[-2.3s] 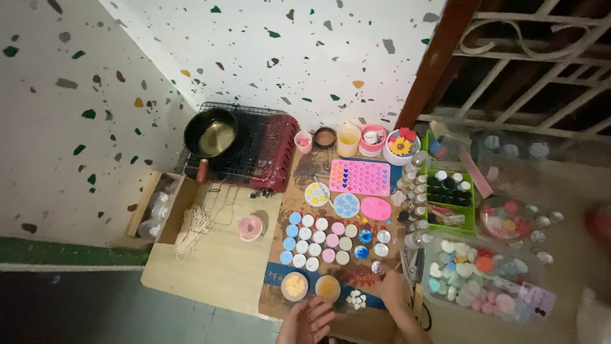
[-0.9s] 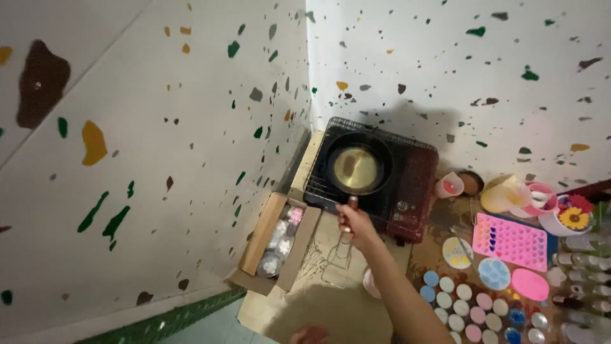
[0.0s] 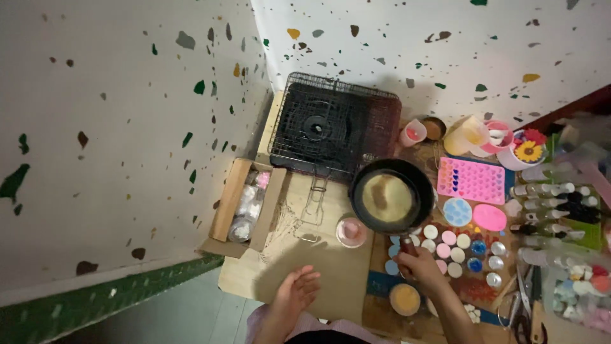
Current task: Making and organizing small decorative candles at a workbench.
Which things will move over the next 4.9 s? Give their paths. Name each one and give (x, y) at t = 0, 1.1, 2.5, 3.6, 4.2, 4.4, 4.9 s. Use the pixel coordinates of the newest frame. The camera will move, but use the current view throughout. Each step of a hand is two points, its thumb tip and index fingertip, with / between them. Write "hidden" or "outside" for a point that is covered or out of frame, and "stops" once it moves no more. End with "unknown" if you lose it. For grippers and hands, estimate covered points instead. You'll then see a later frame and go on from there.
black saucepan with wooden handle: (390, 196) (394, 219) (396, 198) (319, 110) stops
translucent pink measuring cup: (351, 231) (351, 231) (351, 231) (351, 231) (354, 227) (353, 228) (390, 220)
left hand: (296, 273)/(310, 268) (305, 284)/(318, 279) (306, 250)/(319, 245) (296, 257)/(314, 253) (316, 263)/(330, 259) (318, 258)/(331, 259) (355, 241)/(361, 207)
right hand: (398, 256)/(403, 263) (400, 274)/(402, 280) (404, 258)/(411, 263) (329, 149)/(324, 167) (351, 238)/(359, 218) (352, 239)/(359, 222) (381, 235)/(397, 204)

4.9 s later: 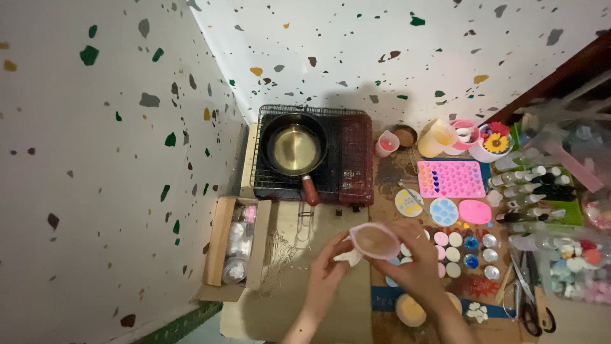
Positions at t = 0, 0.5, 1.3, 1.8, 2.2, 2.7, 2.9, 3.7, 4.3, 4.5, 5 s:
translucent pink measuring cup: (375, 242) (356, 157) (333, 137) (352, 153) (379, 192) (393, 205) (392, 206) (347, 250) stops
left hand: (346, 267)/(346, 232) (346, 262)/(350, 245) (333, 274)/(339, 256) (312, 203)/(327, 184) (327, 198)/(362, 193) (341, 212)/(376, 207) (339, 213)/(376, 207) (296, 263)/(303, 247) (291, 274)/(303, 259) (280, 275)/(292, 260) (292, 257)/(314, 249)
right hand: (369, 258)/(378, 225) (358, 173)/(358, 143) (331, 149)/(331, 123) (349, 174)/(359, 131) (375, 220)/(387, 168) (386, 242)/(407, 184) (386, 245)/(406, 184) (340, 263)/(351, 239) (316, 193)/(317, 194) (304, 186)/(302, 191) (327, 205)/(329, 204)

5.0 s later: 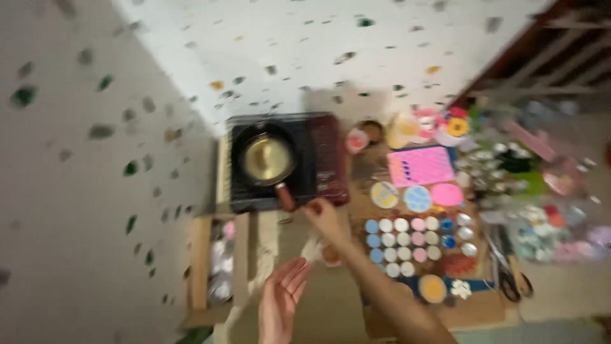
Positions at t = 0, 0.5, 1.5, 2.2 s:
left hand: (275, 272)/(297, 260) (429, 286)/(429, 261) (429, 272)/(427, 255) (447, 279)/(451, 264)
right hand: (305, 213)/(307, 212) (419, 268)/(405, 266) (489, 168)/(492, 169) (605, 228)/(606, 220)

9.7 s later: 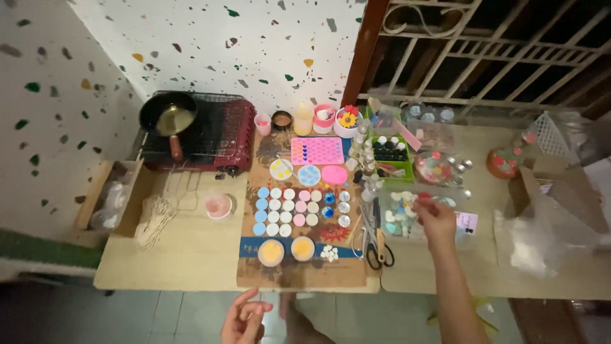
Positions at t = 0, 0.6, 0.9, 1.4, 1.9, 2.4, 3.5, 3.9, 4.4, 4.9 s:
clear bottle with white label and amber oil: (368, 183) (374, 159) (397, 123) (396, 114) (286, 196) (239, 268) (225, 265) (203, 281) (221, 264) (235, 256)
bottle spray cap with tube: hidden (390, 165) (433, 135) (443, 130) (333, 208) (278, 287) hidden hidden hidden (332, 236)
small metal spoon: (284, 164) (284, 164) (284, 164) (284, 164) (284, 164) (284, 164) (284, 164) (284, 164) (287, 197) (291, 245)
left hand: (260, 313)/(255, 293) (252, 237)/(260, 233) (256, 234)/(260, 227) (269, 226)/(272, 220) (291, 213)/(285, 186) (235, 284)/(245, 270) (230, 275)/(230, 256) (206, 276)/(207, 273) (230, 273)/(226, 253) (237, 265)/(239, 250)
right hand: (418, 206)/(418, 202) (384, 157)/(392, 160) (434, 120)/(430, 121) (440, 113)/(436, 112) (298, 206)/(309, 191) (267, 277)/(271, 278) (286, 176)/(292, 175) (293, 171)/(296, 171) (292, 167)/(295, 164) (321, 250)/(313, 251)

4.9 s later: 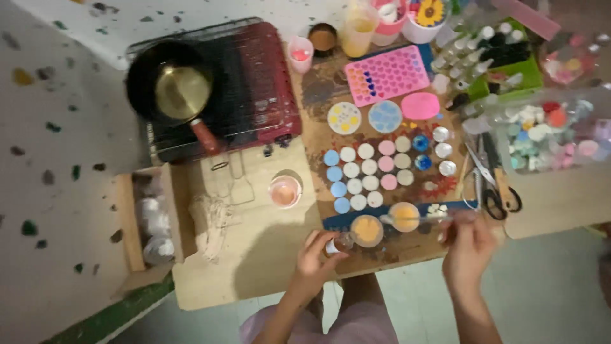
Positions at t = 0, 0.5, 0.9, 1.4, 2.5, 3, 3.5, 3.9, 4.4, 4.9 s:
clear bottle with white label and amber oil: (337, 246) (262, 229) (252, 215) (250, 210) (251, 207) (248, 205) (252, 205) (255, 204) stops
small metal spoon: (412, 218) (303, 199) (289, 192) (289, 189) (294, 187) stops
left hand: (345, 256)/(339, 236) (274, 235)/(256, 225) (260, 223)/(245, 213) (257, 221)/(244, 205) (257, 215)/(245, 203) (257, 212)/(241, 200) (258, 214)/(247, 199) (258, 213)/(250, 197) stops
right hand: (463, 219)/(454, 223) (343, 188)/(333, 190) (324, 176)/(314, 179) (321, 173)/(311, 176) (326, 177)/(315, 179) (334, 178)/(326, 181) (335, 172)/(322, 177) stops

